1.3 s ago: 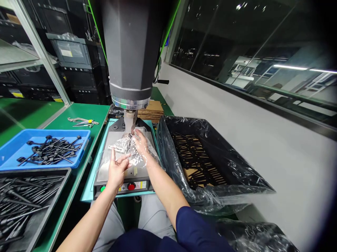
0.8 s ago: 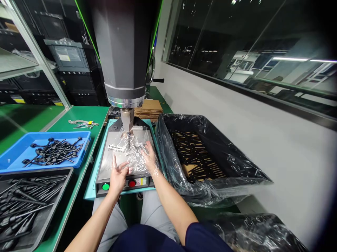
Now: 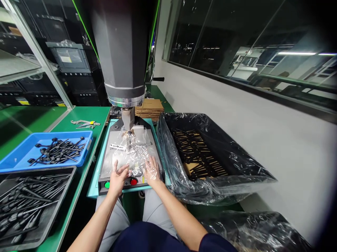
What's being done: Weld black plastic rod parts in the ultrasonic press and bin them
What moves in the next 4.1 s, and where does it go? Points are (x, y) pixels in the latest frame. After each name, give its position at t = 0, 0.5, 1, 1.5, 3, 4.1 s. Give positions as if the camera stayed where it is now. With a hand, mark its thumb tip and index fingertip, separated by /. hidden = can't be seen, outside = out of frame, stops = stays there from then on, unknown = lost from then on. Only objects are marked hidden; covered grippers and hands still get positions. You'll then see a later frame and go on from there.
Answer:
clear plastic film sheet: (131, 157) (132, 155) (132, 155) (132, 155) (128, 152) (116, 142)
left hand: (129, 168)/(117, 161) (120, 185)/(118, 184) (106, 186)/(102, 186) (108, 184)/(104, 188) (119, 164)/(113, 158) (117, 145)/(107, 141)
right hand: (145, 170)/(144, 160) (157, 204)/(152, 203) (157, 178)/(158, 178) (157, 178)/(158, 180) (126, 202)/(121, 194) (130, 145)/(131, 145)

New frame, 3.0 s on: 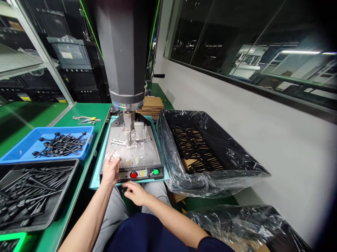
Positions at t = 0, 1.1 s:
clear plastic film sheet: (128, 147) (117, 137)
left hand: (120, 157)/(115, 152) (118, 139)/(108, 135)
right hand: (126, 193)/(121, 185) (130, 139)/(132, 140)

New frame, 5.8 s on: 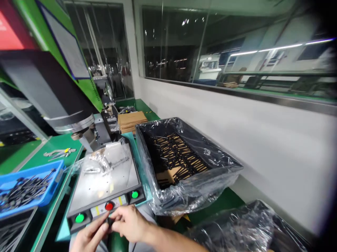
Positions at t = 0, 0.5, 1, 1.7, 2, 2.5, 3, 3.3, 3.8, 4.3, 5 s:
clear plastic film sheet: (97, 161) (97, 161) (97, 161) (95, 165) (92, 167) (96, 168) (97, 169) (98, 171) (97, 174) (101, 177) (100, 177)
black plastic rod part: (111, 223) (95, 218) (89, 214) (106, 217) (100, 191) (101, 156) hidden hidden hidden hidden hidden
right hand: (113, 228)/(109, 220) (96, 223)/(96, 216) (90, 217)/(91, 211) (98, 201)/(102, 198) (94, 187)/(95, 180) (98, 160)/(101, 153) (97, 155)/(97, 152) (98, 156)/(102, 151) (112, 170)/(120, 160) (119, 179)/(126, 168) (116, 207)/(119, 205)

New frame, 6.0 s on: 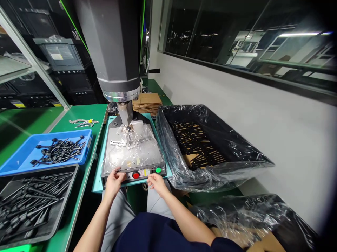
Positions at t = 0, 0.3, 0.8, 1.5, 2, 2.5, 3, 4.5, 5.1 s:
clear plastic film sheet: (129, 150) (130, 148) (130, 148) (130, 148) (130, 148) (130, 148) (130, 148) (119, 137) (124, 138)
black plastic rod part: hidden hidden hidden hidden hidden hidden hidden (129, 138) (131, 162)
left hand: (125, 171)/(121, 167) (125, 171)/(121, 167) (123, 177)/(124, 169) (120, 182)/(122, 174) (121, 181)/(121, 180) (121, 180)/(120, 180) (125, 170)/(121, 165) (111, 141)/(111, 136) (115, 144)/(114, 140)
right hand: (148, 176)/(148, 177) (158, 170)/(157, 176) (157, 170)/(158, 176) (158, 170)/(157, 176) (158, 171)/(157, 173) (158, 171)/(157, 173) (150, 178)/(152, 183) (130, 136)/(129, 129) (131, 148)/(131, 148)

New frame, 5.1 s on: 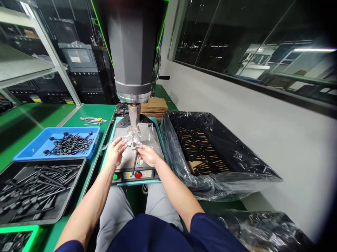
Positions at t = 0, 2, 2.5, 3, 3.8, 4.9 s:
small black plastic cap: hidden hidden hidden (119, 175) (140, 175) (143, 172)

